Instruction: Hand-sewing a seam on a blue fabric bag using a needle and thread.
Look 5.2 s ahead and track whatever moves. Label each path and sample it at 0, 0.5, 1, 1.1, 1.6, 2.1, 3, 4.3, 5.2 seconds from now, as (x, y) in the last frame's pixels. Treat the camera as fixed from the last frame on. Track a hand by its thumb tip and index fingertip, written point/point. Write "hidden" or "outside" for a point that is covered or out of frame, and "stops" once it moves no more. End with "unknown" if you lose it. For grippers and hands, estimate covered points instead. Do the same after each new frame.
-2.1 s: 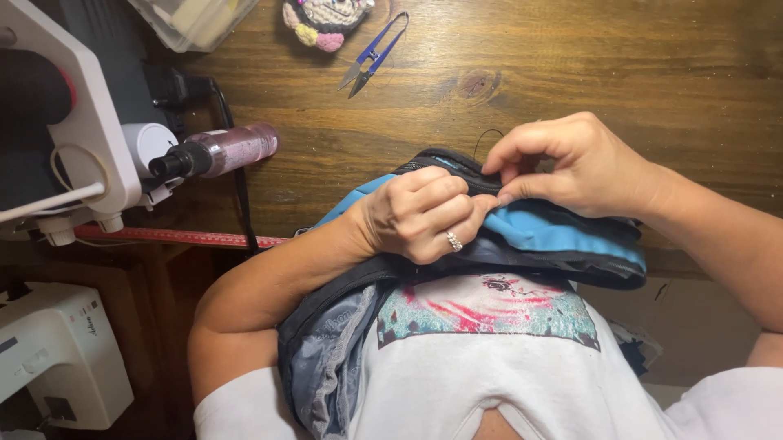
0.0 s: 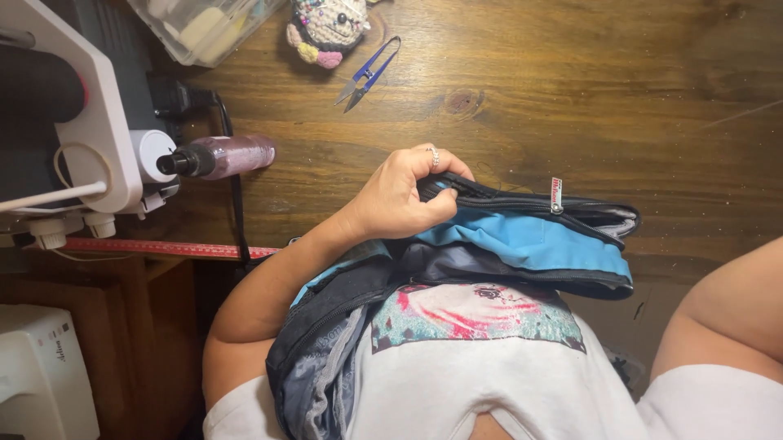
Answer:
sewing needle with black thread: hidden hidden (534, 159) (503, 183) (495, 194) (487, 193) (489, 195) (487, 193) (497, 196)
left hand: (454, 195)/(472, 181) (451, 202)/(473, 194) (473, 198)/(465, 202) (473, 203)/(468, 203) (481, 200)/(479, 200) (480, 190)/(472, 199) (481, 190)/(486, 191) (481, 190)/(487, 191) (482, 190)/(475, 193)

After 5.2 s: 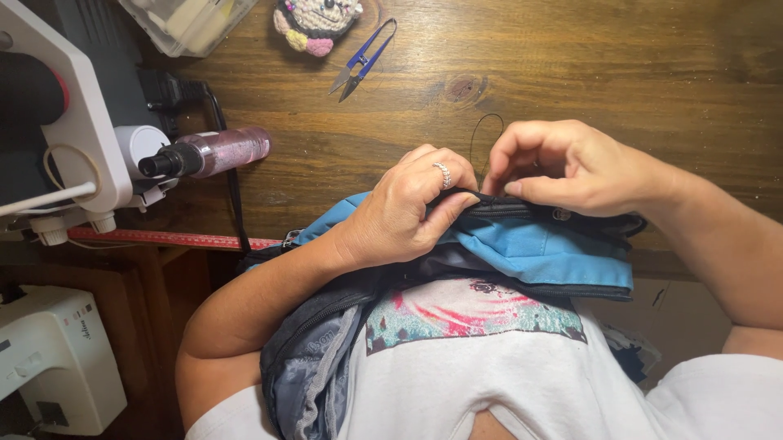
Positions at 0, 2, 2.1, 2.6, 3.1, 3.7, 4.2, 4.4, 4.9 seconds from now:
blue and black zippered fabric bag: (455, 247) (450, 258) (446, 259) (446, 261) (449, 259) (447, 257) (443, 254) (442, 252) (433, 258)
sewing needle with black thread: (493, 197) hidden (530, 215) (500, 217) (498, 218) (492, 222) (491, 221) (499, 220) hidden
left hand: (473, 194)/(466, 197) (473, 207)/(473, 208) (473, 212)/(468, 211) (475, 224)/(467, 209) (477, 226)/(472, 203) (483, 216)/(475, 212) (479, 214)/(479, 215) (473, 219)/(481, 211) (456, 218)/(482, 224)

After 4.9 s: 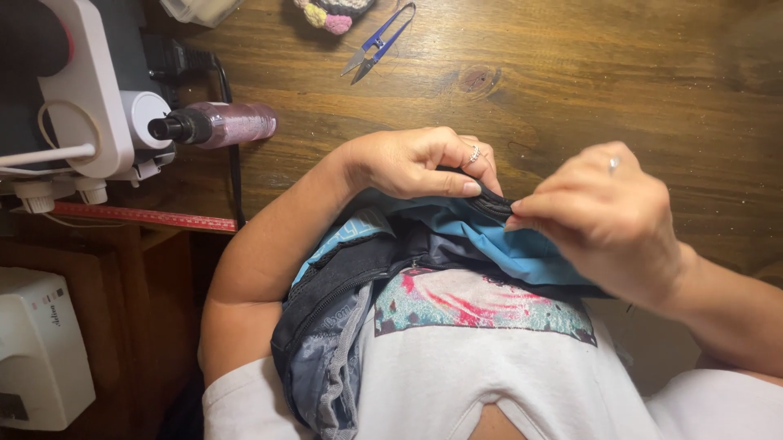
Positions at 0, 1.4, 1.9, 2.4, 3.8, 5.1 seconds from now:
blue and black zippered fabric bag: (450, 236) (434, 240) (437, 238) (429, 240) (441, 233) (450, 267)
left hand: (478, 194)/(500, 204) (478, 186)/(490, 187) (467, 180)/(481, 182) (463, 185)/(476, 191) (476, 182)/(480, 173) (409, 261)/(423, 239)
right hand: (514, 215)/(519, 212) (497, 206)/(502, 196) (520, 202)/(521, 205) (494, 203)/(491, 202) (306, 349)/(297, 325) (546, 204)/(538, 192)

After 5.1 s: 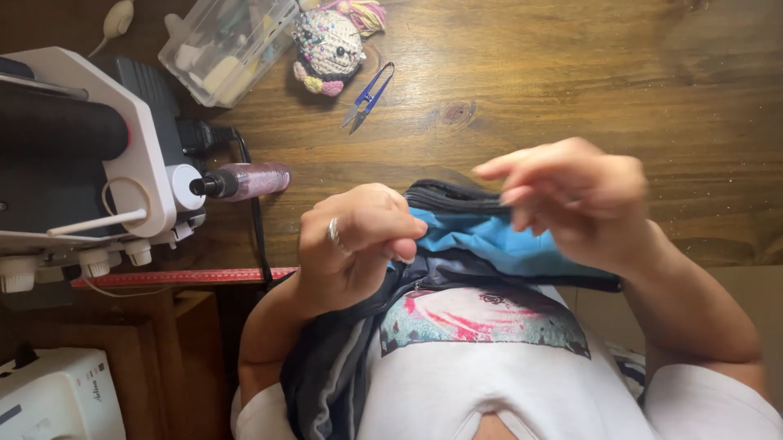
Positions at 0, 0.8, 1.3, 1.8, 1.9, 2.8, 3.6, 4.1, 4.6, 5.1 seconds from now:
left hand: (408, 248)/(419, 232) (478, 185)/(472, 191) (474, 194)/(464, 197) (472, 197)/(467, 197) (472, 196)/(466, 195) (475, 205)/(476, 200) (476, 202)/(477, 199) (480, 207)/(474, 203) (474, 202)/(474, 199) (473, 201)/(473, 197)
right hand: (518, 194)/(511, 187) (538, 345)/(514, 333) (569, 169)/(546, 186) (491, 177)/(480, 187) (488, 190)/(478, 194) (483, 220)/(484, 216) (482, 214)/(481, 210) (481, 218)/(481, 213) (479, 213)/(476, 205) (477, 212)/(477, 207)

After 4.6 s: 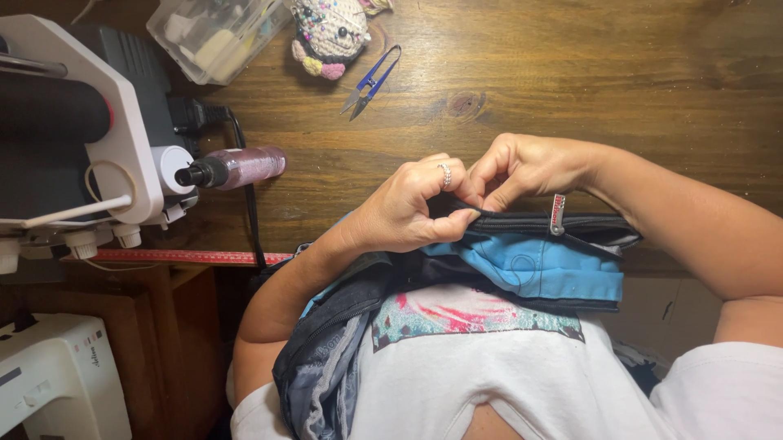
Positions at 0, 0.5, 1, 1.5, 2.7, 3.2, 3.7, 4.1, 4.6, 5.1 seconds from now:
left hand: (474, 213)/(474, 209) (473, 211)/(474, 207) (473, 210)/(474, 204) (472, 202)/(478, 198) (471, 195)/(478, 190) (471, 195)/(475, 191) (468, 193)/(475, 188) (472, 197)/(476, 194) (472, 201)/(474, 196) (466, 209)/(472, 201)
right hand: (479, 220)/(477, 212) (477, 220)/(477, 214) (481, 217)/(482, 211) (483, 211)/(485, 206) (483, 218)/(479, 212) (478, 204)/(480, 206) (478, 198)/(476, 202) (479, 216)/(479, 213) (479, 222)/(478, 212) (478, 214)/(479, 213)

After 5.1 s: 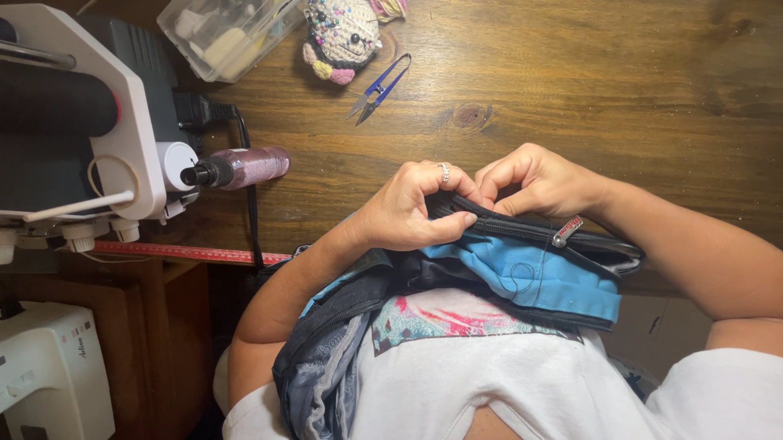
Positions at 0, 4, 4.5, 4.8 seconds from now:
blue and black zippered fabric bag: (453, 259) (437, 277) (438, 272) (442, 271)
left hand: (473, 217)/(479, 210) (475, 245)/(462, 227) (468, 245)/(452, 207) (462, 230)/(461, 208)
right hand: (483, 223)/(484, 221) (684, 423)/(677, 284) (505, 234)/(496, 237) (499, 229)/(494, 238)

